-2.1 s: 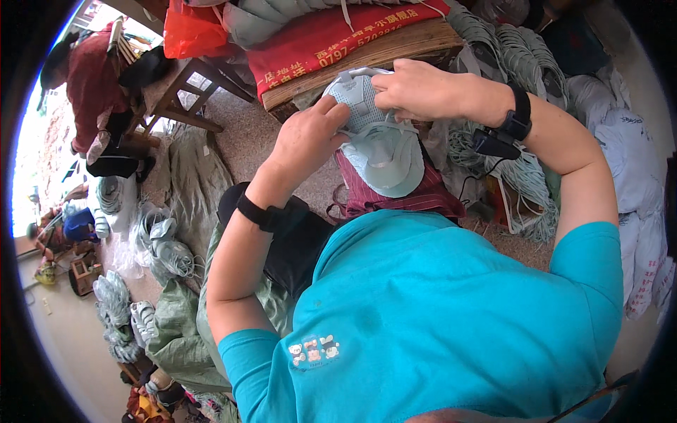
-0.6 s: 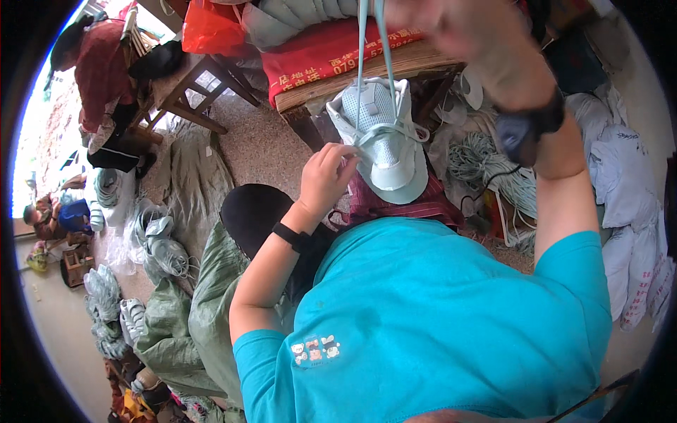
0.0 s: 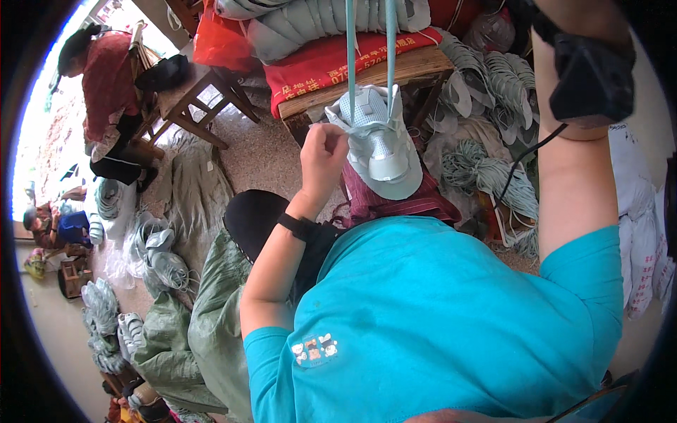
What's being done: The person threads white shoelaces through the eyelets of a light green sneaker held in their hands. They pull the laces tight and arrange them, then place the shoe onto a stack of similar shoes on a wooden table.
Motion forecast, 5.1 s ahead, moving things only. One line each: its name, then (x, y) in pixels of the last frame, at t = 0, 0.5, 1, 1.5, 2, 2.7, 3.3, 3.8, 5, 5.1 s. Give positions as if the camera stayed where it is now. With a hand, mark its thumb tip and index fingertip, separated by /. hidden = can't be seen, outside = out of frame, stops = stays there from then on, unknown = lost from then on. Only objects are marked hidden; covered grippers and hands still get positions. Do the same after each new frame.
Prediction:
light green sneaker upper: (376, 143) (394, 143) (382, 144) stops
pale green-white shoelace: (372, 123) (400, 121) (371, 127) (374, 123) (375, 134) stops
left hand: (349, 141)/(346, 135) (380, 132)/(389, 127) (227, 122)/(243, 127) (158, 144)/(167, 150) (191, 157)/(200, 147) (348, 142)/(360, 156) (346, 144)/(342, 156) (347, 140)/(350, 123) (357, 126)/(352, 129) (356, 117)/(356, 126)

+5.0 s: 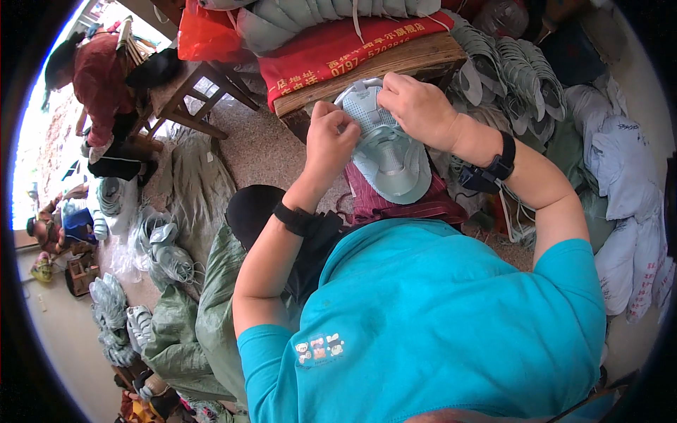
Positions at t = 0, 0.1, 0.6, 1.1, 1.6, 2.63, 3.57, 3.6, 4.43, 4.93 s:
light green sneaker upper: (385, 146) (385, 148) (384, 148) (385, 150) (387, 148) (381, 121) (389, 146) (389, 146) (383, 142) (383, 142)
pale green-white shoelace: (381, 137) (379, 139) (362, 145) (354, 150) (355, 145) (401, 128) (390, 139) (389, 139) (377, 125) (377, 129)
left hand: (357, 124)/(351, 126) (355, 117)/(355, 125) (314, 120)/(323, 115) (317, 131)/(323, 122) (324, 138)/(327, 131) (357, 141)/(354, 137) (363, 128)/(362, 114) (364, 127)/(362, 112) (261, 129)/(253, 138) (339, 138)/(334, 128)
right hand: (392, 107)/(389, 103) (389, 112)/(387, 109) (379, 116)/(372, 99) (369, 124)/(350, 111) (361, 131)/(354, 122) (364, 219)/(365, 214) (393, 118)/(395, 112) (392, 118)/(395, 113) (493, 58)/(498, 58) (408, 94)/(400, 83)

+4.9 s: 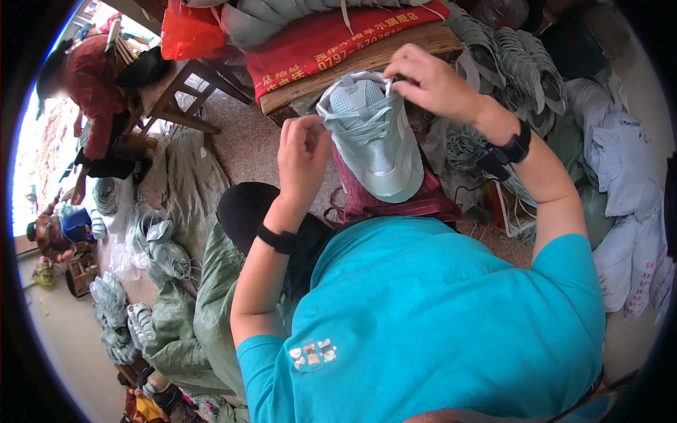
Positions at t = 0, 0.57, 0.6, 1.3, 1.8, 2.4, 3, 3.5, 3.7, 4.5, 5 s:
left hand: (327, 135)/(322, 124) (312, 125)/(310, 117) (303, 126)/(302, 117) (226, 96)/(237, 84) (190, 169)/(190, 159) (304, 123)/(312, 118) (332, 132)/(326, 137) (326, 125)/(332, 109) (330, 126)/(328, 116) (299, 59)/(313, 69) (332, 88)/(349, 90)
right hand: (399, 86)/(390, 76) (393, 87)/(394, 87) (400, 83)/(399, 84) (410, 73)/(409, 70) (486, 67)/(482, 62) (405, 95)/(402, 96) (400, 105)/(394, 92) (401, 97)/(388, 90) (396, 104)/(400, 95) (330, 88)/(323, 101) (355, 43)/(342, 48)

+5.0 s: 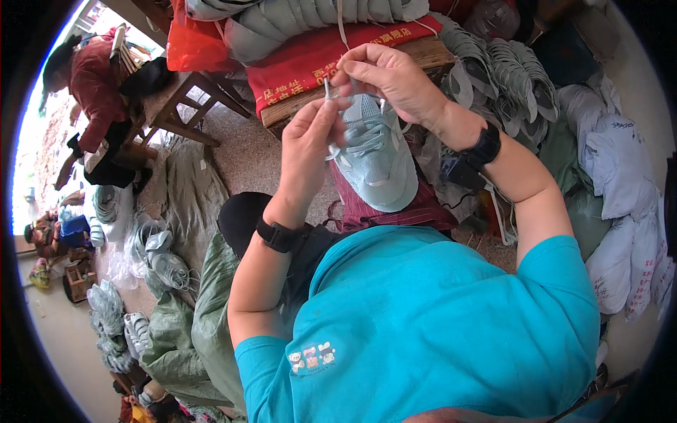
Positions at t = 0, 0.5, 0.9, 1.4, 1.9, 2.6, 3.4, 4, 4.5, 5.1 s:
light green sneaker upper: (372, 149) (372, 149) (372, 149) (368, 148) (369, 148) (371, 148) (376, 152) (378, 151) (370, 150) (437, 173)
pale green-white shoelace: (363, 135) (362, 132) (364, 134) (364, 134) (362, 138) (360, 138) (377, 131) (377, 129) (361, 131) (412, 205)
left hand: (329, 103)/(346, 104) (298, 135)/(306, 134) (317, 138)/(319, 142) (322, 134)/(327, 147) (319, 130)/(325, 146) (321, 129)/(323, 121) (361, 102)/(362, 93) (368, 111)/(368, 106) (323, 118)/(315, 104) (403, 177)/(396, 106)
right hand: (351, 59)/(339, 64) (396, 101)/(393, 99) (397, 104)/(400, 102) (396, 98)/(395, 100) (396, 97)/(392, 99) (393, 110)/(380, 89) (396, 111)/(375, 101) (381, 112)/(372, 103) (378, 84)/(370, 95) (479, 96)/(410, 133)

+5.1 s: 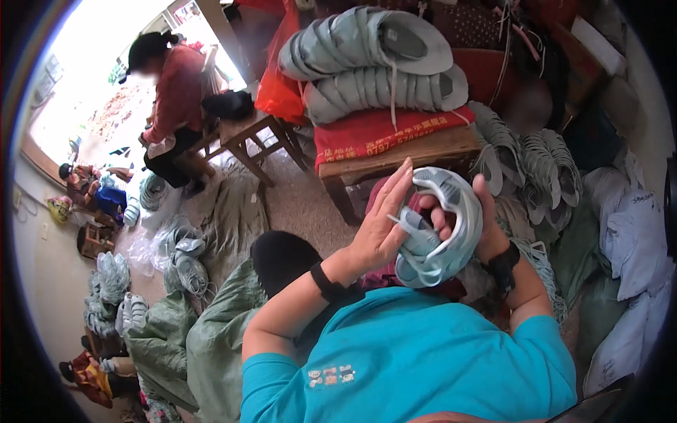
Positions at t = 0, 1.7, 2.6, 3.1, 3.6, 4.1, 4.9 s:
light green sneaker upper: (439, 227) (433, 39) (420, 54) (426, 43) stops
white tie string: (394, 95) hidden hidden (413, 69) (442, 97) (430, 86) (442, 89)
left hand: (410, 224)/(414, 173) (418, 120)/(418, 122) (397, 80)/(406, 72) (402, 78)/(406, 72) (401, 78)/(404, 75) (415, 81)/(427, 76) (432, 83)/(444, 82)
right hand: (481, 170)/(425, 197) (426, 33)/(416, 24) (397, 40)/(408, 50) (419, 70)/(417, 70) (437, 80)/(433, 98) (435, 65)/(431, 74) (446, 94)/(444, 104)

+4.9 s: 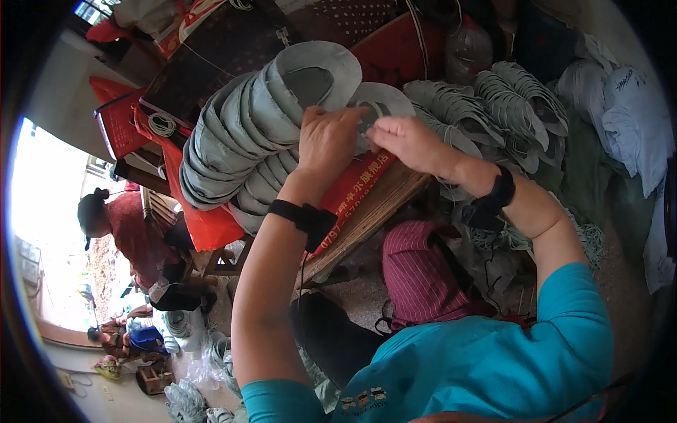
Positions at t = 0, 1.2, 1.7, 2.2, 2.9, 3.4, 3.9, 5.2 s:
white tie string: (363, 129) (371, 180) (373, 178) (374, 144) (273, 156) (348, 103) (414, 134) (379, 117)
left hand: (347, 129)/(360, 118) (346, 157)/(366, 137) (346, 158)/(363, 130) (341, 129)/(365, 145) (249, 205)/(239, 216) (317, 165)/(314, 170) (373, 181)/(362, 149) (331, 156)/(340, 141)
right hand: (369, 136)/(374, 145) (352, 140)/(347, 133) (350, 142)/(338, 144) (384, 97)/(367, 91) (396, 87)/(381, 80) (438, 93)/(427, 78) (431, 116)/(415, 140) (407, 111)/(391, 120)

